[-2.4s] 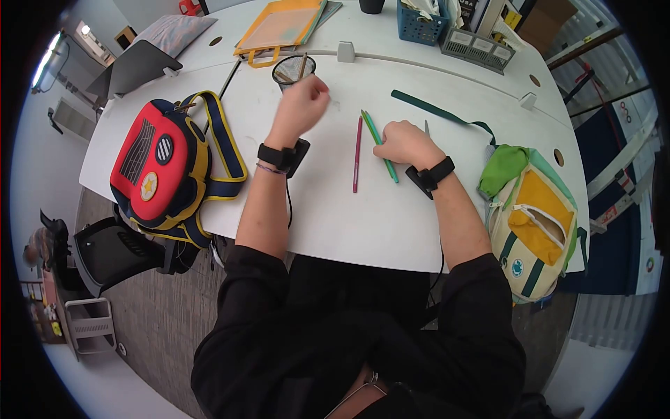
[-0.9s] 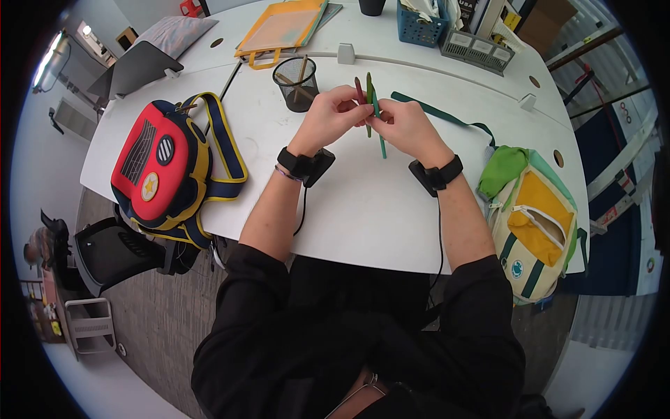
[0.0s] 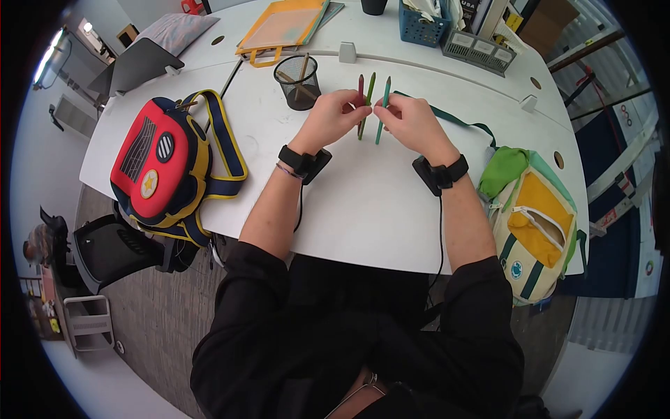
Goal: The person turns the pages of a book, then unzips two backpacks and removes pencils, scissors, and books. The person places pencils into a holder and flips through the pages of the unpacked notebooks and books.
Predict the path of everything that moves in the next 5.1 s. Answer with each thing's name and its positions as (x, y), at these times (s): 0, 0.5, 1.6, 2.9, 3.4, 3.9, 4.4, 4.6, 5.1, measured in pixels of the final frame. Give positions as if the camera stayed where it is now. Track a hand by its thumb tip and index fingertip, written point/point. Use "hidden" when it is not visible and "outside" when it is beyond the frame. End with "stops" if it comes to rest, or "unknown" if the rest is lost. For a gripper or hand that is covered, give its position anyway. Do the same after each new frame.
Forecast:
red colored pen: (360, 103) (361, 106) (271, 69) hidden hidden (285, 83) stops
green colored pen: (367, 103) (374, 105) (288, 79) stops
teal colored pen: (383, 109) (380, 111) (380, 110) hidden hidden (301, 79) stops
blue-handled scissors: (435, 142) (435, 142) (435, 142) (435, 142) (435, 142) (417, 146) (351, 96) (336, 98) (366, 97)
left hand: (367, 111)/(365, 107) (369, 116)/(370, 111) (290, 69)/(279, 62) (288, 61)/(271, 52) (308, 76)/(308, 75) (362, 114)/(356, 114) (361, 83)/(361, 99) (358, 82)/(357, 98) (358, 84)/(362, 82)
right hand: (378, 111)/(381, 111) (376, 106)/(382, 111) (377, 105)/(380, 109) (369, 125)/(370, 117) (417, 121)/(423, 118) (402, 147)/(411, 141) (379, 107)/(384, 88) (376, 113)/(376, 94) (371, 117)/(384, 110)

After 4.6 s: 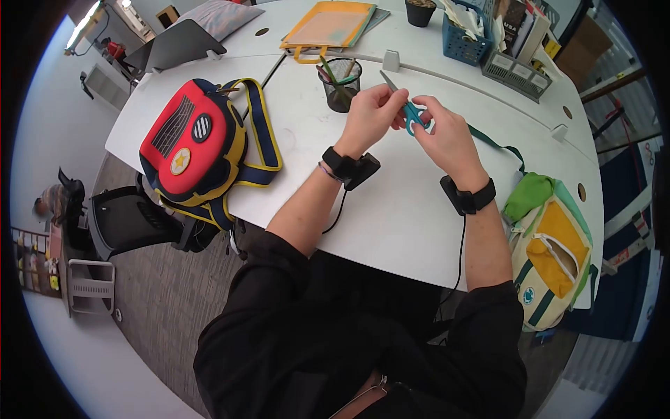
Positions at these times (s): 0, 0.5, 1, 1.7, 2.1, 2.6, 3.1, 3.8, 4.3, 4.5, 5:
blue-handled scissors: (406, 105) (418, 106) (428, 101) (415, 108) (405, 104) (407, 90) (413, 103) (503, 104) (565, 165) (616, 236) (540, 114)
left hand: (403, 91)/(401, 107) (404, 94)/(407, 92) (409, 100)/(413, 95) (416, 108)/(416, 107) (403, 97)/(402, 103) (402, 95)/(401, 89) (404, 96)/(403, 105) (371, 74)/(373, 96) (389, 86)/(385, 106) (392, 89)/(388, 108) (394, 92)/(388, 112)
right hand: (418, 124)/(419, 105) (412, 127)/(424, 122) (413, 119)/(426, 115) (415, 125)/(415, 115) (410, 132)/(410, 103) (414, 122)/(419, 88) (426, 124)/(434, 121) (477, 90)/(481, 89) (573, 126)/(558, 116) (635, 238)/(618, 170) (508, 97)/(509, 97)

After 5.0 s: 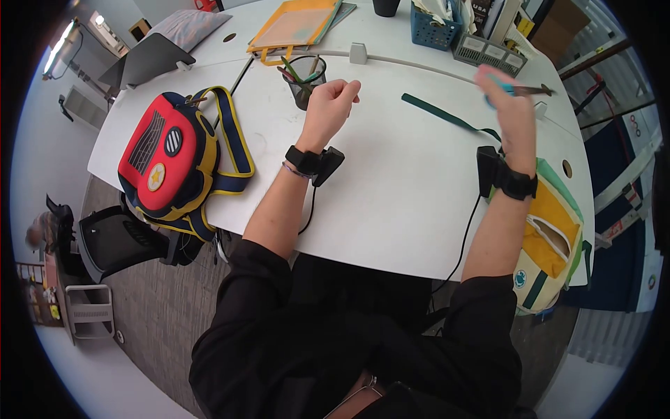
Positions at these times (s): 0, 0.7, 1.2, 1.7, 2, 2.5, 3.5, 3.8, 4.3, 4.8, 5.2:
green colored pen: (296, 79) (296, 79) (296, 79) (296, 79) (296, 79) (296, 79) (296, 79) (296, 79) (296, 79) (297, 69) (316, 62)
teal colored pen: (310, 79) (310, 79) (310, 79) (310, 79) (310, 79) (310, 79) (310, 79) (310, 79) (310, 79) (315, 75) (324, 65)
blue-handled scissors: (513, 91) (544, 72) (489, 84) (526, 92) (532, 109) (450, 116) hidden hidden hidden hidden hidden
left hand: (358, 84)/(354, 105) (361, 87)/(357, 107) (362, 87)/(358, 106) (361, 88)/(357, 108) (362, 88)/(358, 108) (363, 89)/(357, 107) (367, 96)/(362, 109) (363, 91)/(360, 105) (307, 92)/(286, 103) (322, 80)/(295, 73) (323, 74)/(313, 72)
right hand: (478, 78)/(480, 77) (565, 79)/(549, 63) (510, 64)/(496, 59) (504, 70)/(500, 68) (505, 64)/(494, 93) (442, 135)/(441, 125) (542, 229)/(542, 232) (543, 228)/(543, 232) (491, 226)/(496, 211) (396, 161)/(398, 152) (356, 131)/(359, 117)

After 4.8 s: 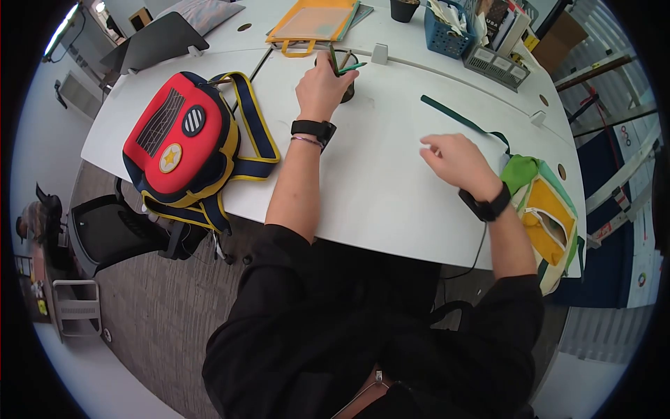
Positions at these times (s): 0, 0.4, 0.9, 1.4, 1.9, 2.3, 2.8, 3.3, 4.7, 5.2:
red colored pen: hidden hidden hidden (389, 73) (380, 70) (373, 67) (382, 62) (378, 63) (384, 77) hidden
green colored pen: (334, 61) (353, 57) (355, 52) (395, 68) (385, 66) (388, 73) (380, 65) (380, 63) (385, 72) (401, 78)
teal colored pen: (351, 68) (359, 60) (359, 51) (400, 68) (392, 69) (414, 61) (404, 75) (413, 56) (391, 71) (408, 83)
left hand: (357, 74)/(330, 65) (358, 69)/(347, 65) (356, 58)/(353, 57) (398, 70)/(401, 65) (391, 64)/(399, 63) (382, 59)/(388, 57) (369, 54)/(373, 55) (367, 55)/(370, 58) (380, 60)/(382, 64) (410, 81)/(410, 88)
right hand: (427, 154)/(427, 146) (392, 123)/(391, 112) (398, 120)/(398, 108) (403, 96)/(403, 77) (402, 96)/(397, 107) (422, 84)/(412, 90) (421, 89)/(419, 89) (430, 89)/(434, 92) (417, 97)/(412, 96) (428, 114)/(428, 110)

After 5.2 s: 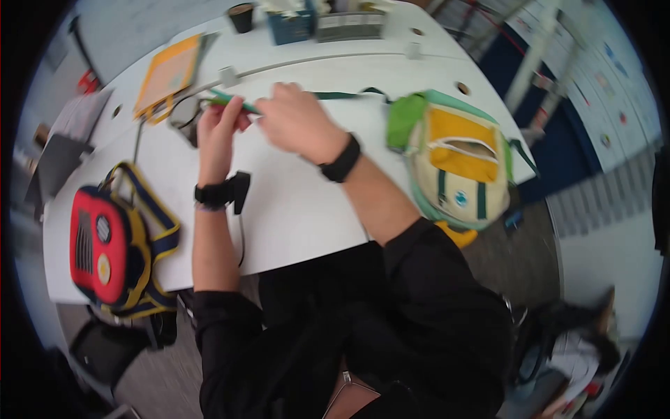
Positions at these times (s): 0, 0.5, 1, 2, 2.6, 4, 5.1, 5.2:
green colored pen: (228, 102) (375, 149) (451, 151) hidden hidden hidden hidden hidden
teal colored pen: (237, 102) (383, 147) (458, 162) hidden hidden hidden hidden hidden
black mesh pencil holder: (189, 120) (189, 120) (189, 120) (189, 120) (189, 120) (206, 109) (214, 143) (215, 142)
left hand: (236, 99)/(243, 104) (299, 143)/(303, 123) (296, 140)/(299, 125) (288, 136)/(289, 126) (192, 114)/(187, 114) (212, 110)/(201, 98) (212, 136)/(207, 143) (211, 137)/(206, 141)
right hand: (269, 118)/(269, 114) (407, 159)/(404, 152) (470, 154)/(468, 146) (460, 148)/(461, 142) (348, 162)/(350, 157) (255, 162)/(247, 150) (237, 150)/(233, 136) (228, 143)/(224, 126)

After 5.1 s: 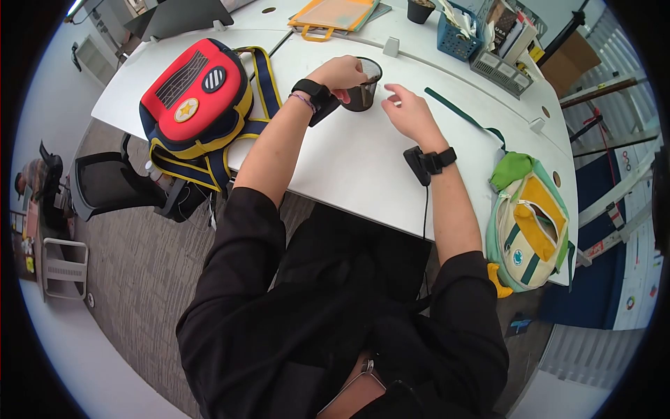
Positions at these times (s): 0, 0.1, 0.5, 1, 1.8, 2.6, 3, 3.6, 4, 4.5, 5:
bunch of short wooden pencils: hidden hidden (368, 75) (378, 72) (401, 67) (534, 222) hidden hidden hidden hidden hidden
left hand: (370, 78)/(358, 80) (367, 78)/(358, 79) (372, 76)/(363, 69) (379, 77)/(374, 77) (400, 61)/(399, 53) (378, 75)/(380, 69) (374, 77)/(377, 72) (373, 77)/(376, 72) (374, 77)/(377, 73) (479, 174)/(490, 168) (510, 214)/(517, 200)
right hand: (385, 101)/(385, 90) (381, 91)/(383, 78) (377, 76)/(374, 74) (381, 66)/(380, 66) (395, 68)/(398, 57) (532, 234)/(536, 226) (543, 220)/(545, 216) (538, 231)/(540, 233) (533, 221)/(535, 215) (526, 200)/(529, 202) (546, 222)/(547, 216)

